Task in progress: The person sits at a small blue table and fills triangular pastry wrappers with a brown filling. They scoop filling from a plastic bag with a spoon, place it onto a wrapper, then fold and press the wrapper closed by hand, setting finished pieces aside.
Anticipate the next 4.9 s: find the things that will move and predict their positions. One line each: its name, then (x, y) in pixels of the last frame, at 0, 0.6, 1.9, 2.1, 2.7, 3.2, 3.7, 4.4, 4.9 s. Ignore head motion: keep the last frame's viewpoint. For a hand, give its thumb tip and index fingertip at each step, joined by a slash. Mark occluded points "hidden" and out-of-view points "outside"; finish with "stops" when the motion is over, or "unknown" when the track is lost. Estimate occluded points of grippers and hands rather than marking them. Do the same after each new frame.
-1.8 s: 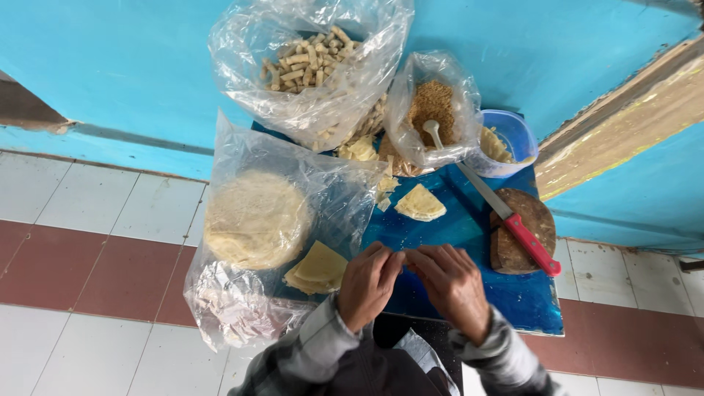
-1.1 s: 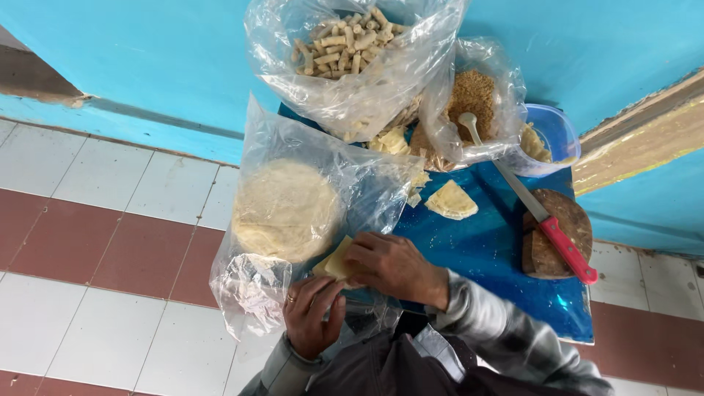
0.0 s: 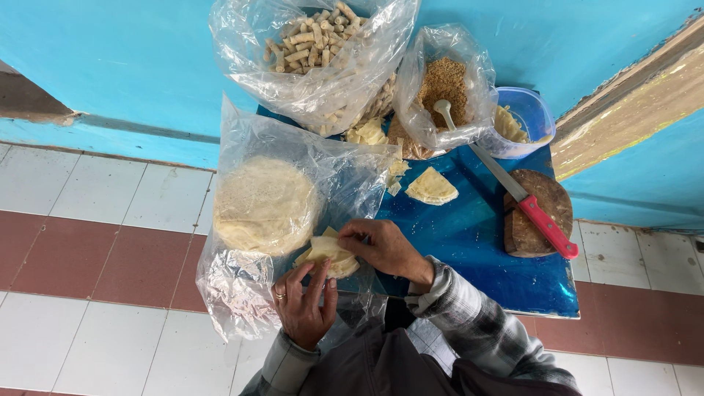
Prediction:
triangular pastry wrapper: (327, 246) (431, 236) (432, 253) (432, 253) (432, 253) (432, 253) (427, 254) (433, 253) (433, 253)
left hand: (332, 279)/(327, 260) (361, 293)/(358, 272) (418, 281)/(415, 262) stops
right hand: (344, 245)/(342, 239) (447, 257)/(435, 245) (486, 154)/(499, 130) (508, 162)/(508, 145) (495, 153)/(502, 143) (502, 167)/(500, 154) (449, 265)/(429, 234) (470, 243)/(448, 222) (470, 136)/(471, 132)

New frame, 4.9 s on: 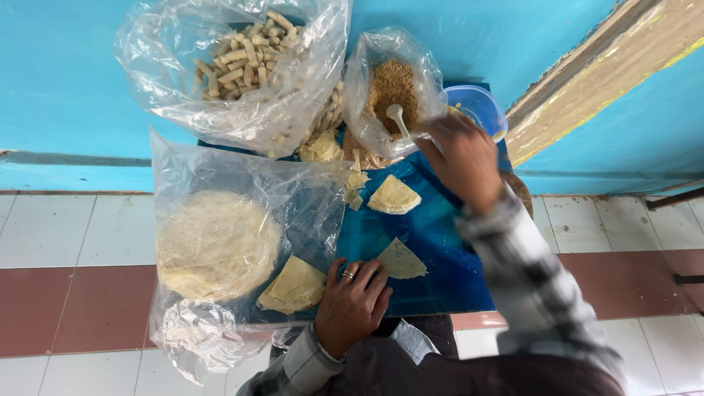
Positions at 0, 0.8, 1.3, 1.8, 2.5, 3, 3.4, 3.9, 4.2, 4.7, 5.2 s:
white plastic spoon: (398, 119) (409, 112) (431, 167) (416, 252) (419, 257) (440, 208) (409, 90) (390, 113) stops
left hand: (389, 290)/(385, 271) (390, 292)/(386, 273) (386, 287)/(388, 271) (398, 257)/(390, 230) (390, 270)/(391, 254) (387, 267)/(386, 256) (386, 266)/(390, 254) (380, 263)/(373, 263) (385, 262)/(381, 260) (389, 279)/(395, 263) (385, 260)/(385, 255)
right hand: (423, 139)/(423, 135) (420, 105)/(417, 109) (444, 166)/(439, 159) (425, 255)/(422, 246) (437, 262)/(426, 248) (455, 209)/(448, 199) (416, 83)/(419, 69) (415, 270)/(422, 264) (413, 269)/(422, 261) (404, 286)/(405, 265) (399, 258)/(398, 251)

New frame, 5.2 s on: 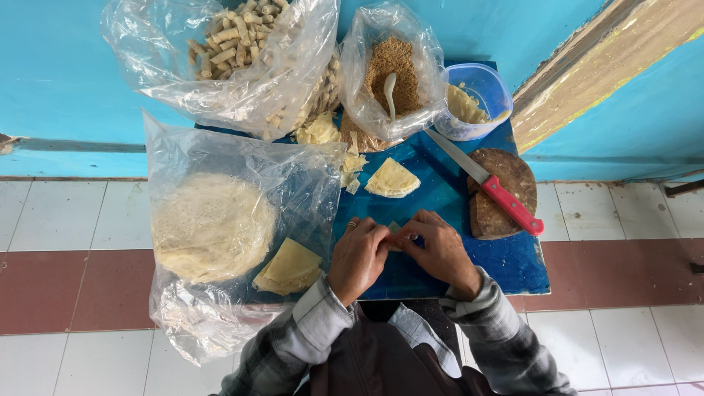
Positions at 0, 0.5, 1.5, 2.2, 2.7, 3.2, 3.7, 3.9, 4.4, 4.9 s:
triangular pastry wrapper: (394, 236) (393, 234) (401, 230) (396, 230) (395, 218) (402, 212) hidden hidden hidden hidden
triangular pastry wrapper: hidden hidden hidden hidden (292, 267) (292, 267) (292, 267) (293, 264) (297, 256) (377, 202)
left hand: (385, 244)/(385, 239) (385, 241)/(387, 237) (391, 236)/(392, 231) (388, 236)/(387, 229) (387, 227)/(388, 218) (363, 254)/(361, 241) (264, 282)/(265, 273) (278, 281)/(277, 274) (309, 280)/(299, 264) (303, 286)/(295, 270)
right hand: (399, 243)/(399, 236) (398, 251)/(397, 242) (401, 236)/(407, 225) (403, 236)/(403, 229) (405, 232)/(400, 210) (409, 219)/(409, 200) (293, 264)/(288, 247) (303, 268)/(300, 256) (306, 251)/(308, 245) (395, 195)/(386, 194)

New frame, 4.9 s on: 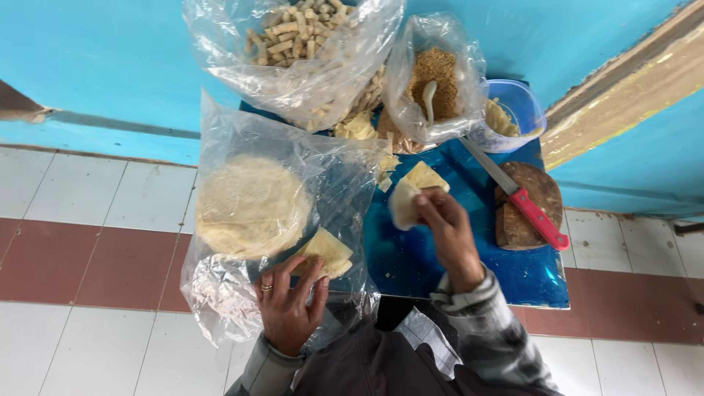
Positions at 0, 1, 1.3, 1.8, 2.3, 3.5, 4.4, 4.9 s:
white plastic spoon: (429, 99) (429, 99) (429, 99) (448, 102) (455, 107) (439, 242) (478, 173) (434, 106)
triangular pastry wrapper: (405, 205) (427, 248) stops
left hand: (325, 278)/(319, 261) (412, 268)/(409, 259) (413, 271)/(409, 261) (414, 272)/(408, 263) (413, 271)/(408, 263) (407, 248)/(408, 236) (412, 262)/(411, 244) (405, 255)/(397, 252)
right hand: (423, 199)/(414, 197) (511, 115)/(509, 112) (473, 96)/(476, 94) (455, 101)/(451, 97) (469, 117)/(466, 107) (459, 251)/(454, 241) (512, 192)/(507, 182) (447, 192)/(451, 192)

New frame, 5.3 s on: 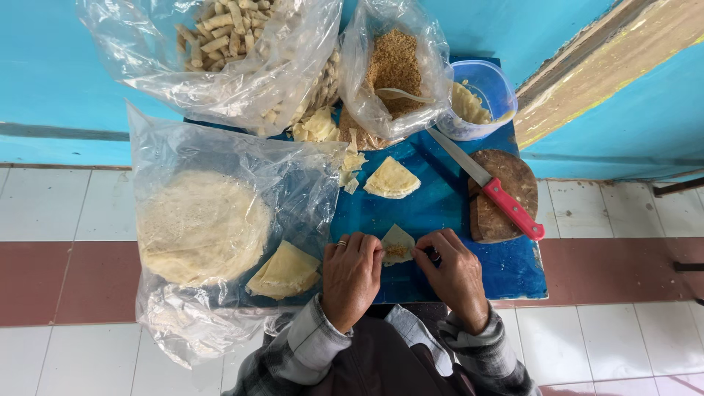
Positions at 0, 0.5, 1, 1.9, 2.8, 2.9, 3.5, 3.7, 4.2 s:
left hand: (383, 250)/(376, 252) (382, 253)/(379, 244) (383, 253)/(380, 246) (382, 253)/(380, 246) (384, 252)/(375, 254) (386, 252)/(378, 255) (388, 265)/(391, 251) (387, 258)/(389, 249) (388, 243)/(385, 239)
right hand: (411, 252)/(420, 245) (472, 135)/(472, 125) (462, 128)/(460, 119) (431, 236)/(403, 217) (414, 254)/(422, 245) (411, 253)/(419, 243) (401, 270)/(406, 241) (399, 269)/(399, 247) (400, 246)/(398, 239)

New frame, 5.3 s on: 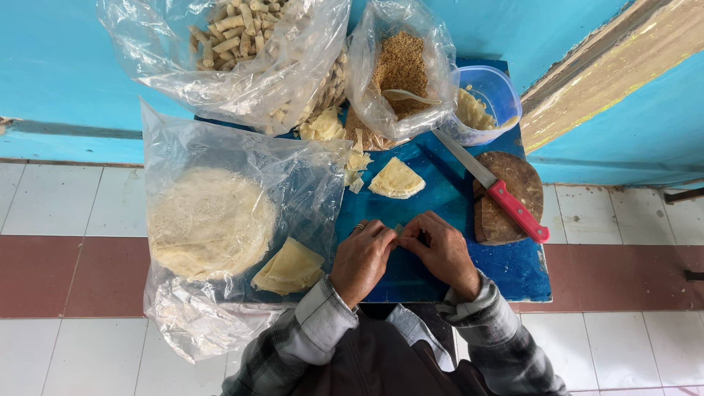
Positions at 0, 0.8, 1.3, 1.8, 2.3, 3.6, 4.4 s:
triangular pastry wrapper: (397, 235) (393, 223) (419, 167) (337, 141) (179, 89) stops
triangular pastry wrapper: (397, 178) (397, 178) (397, 178) (397, 178) (395, 177) (399, 237) (402, 243)
left hand: (392, 244)/(393, 238) (388, 234)/(389, 213) (384, 227)/(387, 213) (386, 228)/(390, 211) (382, 230)/(388, 213) (376, 267)/(385, 247) (381, 265)/(384, 249)
right hand: (397, 243)/(405, 237) (408, 237)/(400, 218) (444, 174)/(452, 156) (392, 171)/(394, 158) (397, 185)/(401, 174) (411, 267)/(397, 249) (467, 141)/(469, 125)

